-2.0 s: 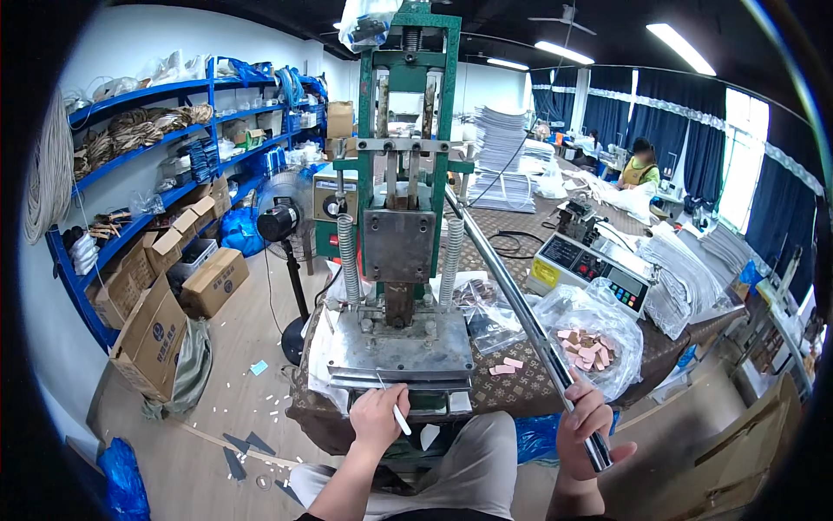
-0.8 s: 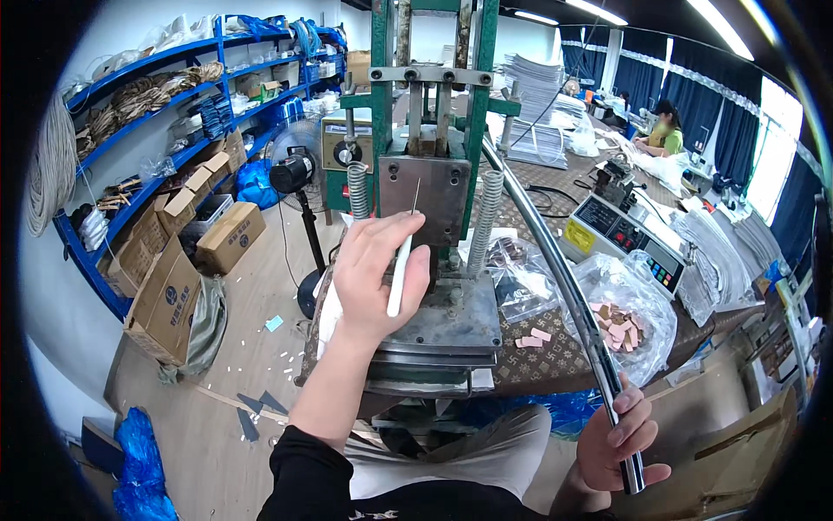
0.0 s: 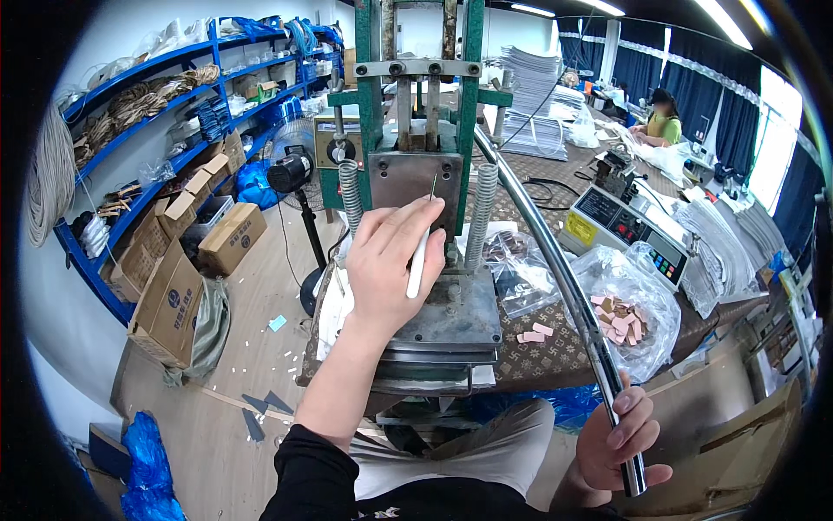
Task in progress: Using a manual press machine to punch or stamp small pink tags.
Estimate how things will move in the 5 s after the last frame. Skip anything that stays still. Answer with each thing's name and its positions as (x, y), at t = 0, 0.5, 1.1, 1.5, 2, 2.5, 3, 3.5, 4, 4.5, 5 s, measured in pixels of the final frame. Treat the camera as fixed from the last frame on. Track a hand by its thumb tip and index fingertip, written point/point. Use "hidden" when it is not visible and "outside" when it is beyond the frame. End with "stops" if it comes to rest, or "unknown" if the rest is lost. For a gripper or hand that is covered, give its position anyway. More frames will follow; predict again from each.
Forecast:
white-handled metal pick tool: (422, 240) (423, 236) (408, 226) (410, 226) (410, 228) (412, 227) (413, 233) (408, 226) (404, 232) (415, 220) (409, 226)
left hand: (437, 237)/(439, 204) (433, 233)/(435, 199) (420, 225)/(418, 191) (419, 225)/(419, 192) (420, 229)/(419, 194) (422, 230)/(421, 195) (423, 236)/(422, 201) (420, 226)/(420, 192) (416, 229)/(418, 199) (421, 227)/(430, 199) (414, 230)/(427, 204)

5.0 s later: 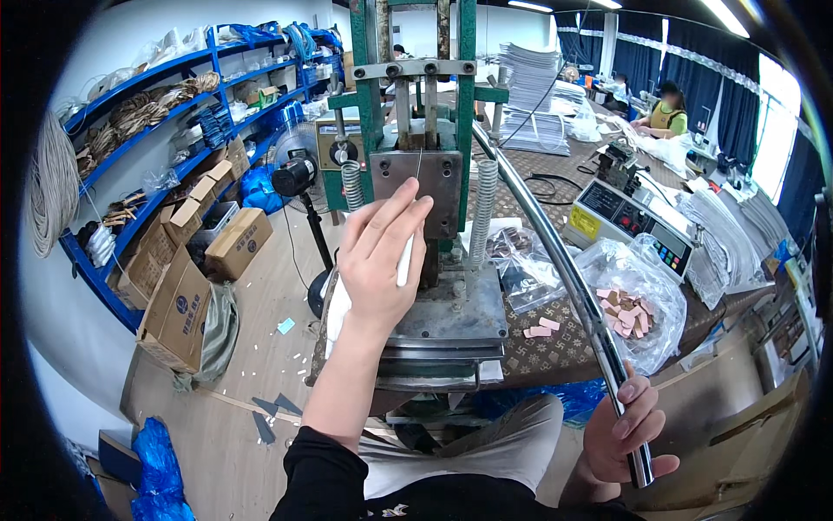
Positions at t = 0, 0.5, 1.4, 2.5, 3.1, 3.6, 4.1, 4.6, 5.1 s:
white-handled metal pick tool: (411, 224) (414, 230) (407, 216) (397, 224) (397, 218) (399, 219) (384, 250) (302, 428) (262, 487)
long chrome press lever: (571, 280) (572, 282) (569, 278) (569, 279) (569, 280) (568, 279) (569, 281) (593, 289) (599, 298)
left hand: (417, 227)/(428, 202) (415, 234)/(430, 209) (422, 211)/(418, 188) (409, 218)/(407, 196) (407, 216)/(408, 190) (406, 216)/(410, 192) (406, 229)/(409, 212) outside outside
right hand: (680, 460)/(621, 453) (679, 460)/(621, 453) (678, 458)/(619, 453) (682, 460)/(612, 452) (681, 458)/(612, 455) (683, 459)/(611, 451) (679, 457)/(611, 452) (687, 461)/(635, 450) (691, 456)/(646, 442)

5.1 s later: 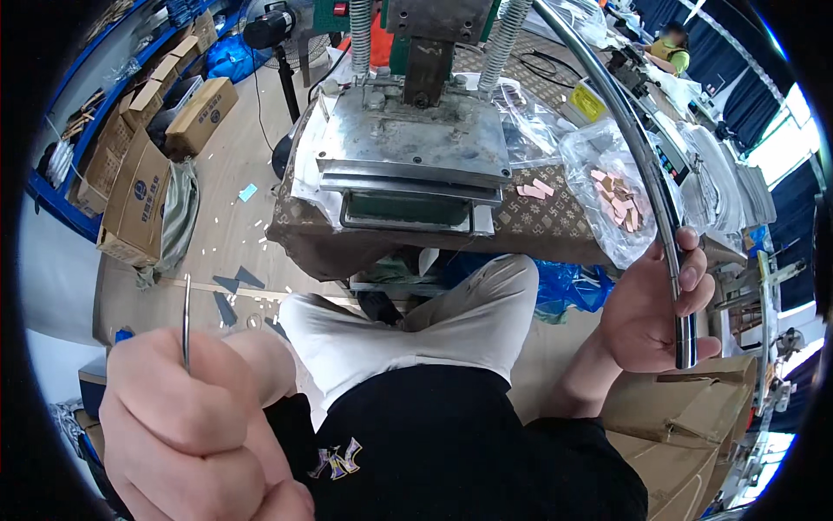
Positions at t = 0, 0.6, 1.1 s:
white-handled metal pick tool: (186, 365) (199, 442) (229, 411)
long chrome press lever: (638, 143) (642, 161) (628, 145)

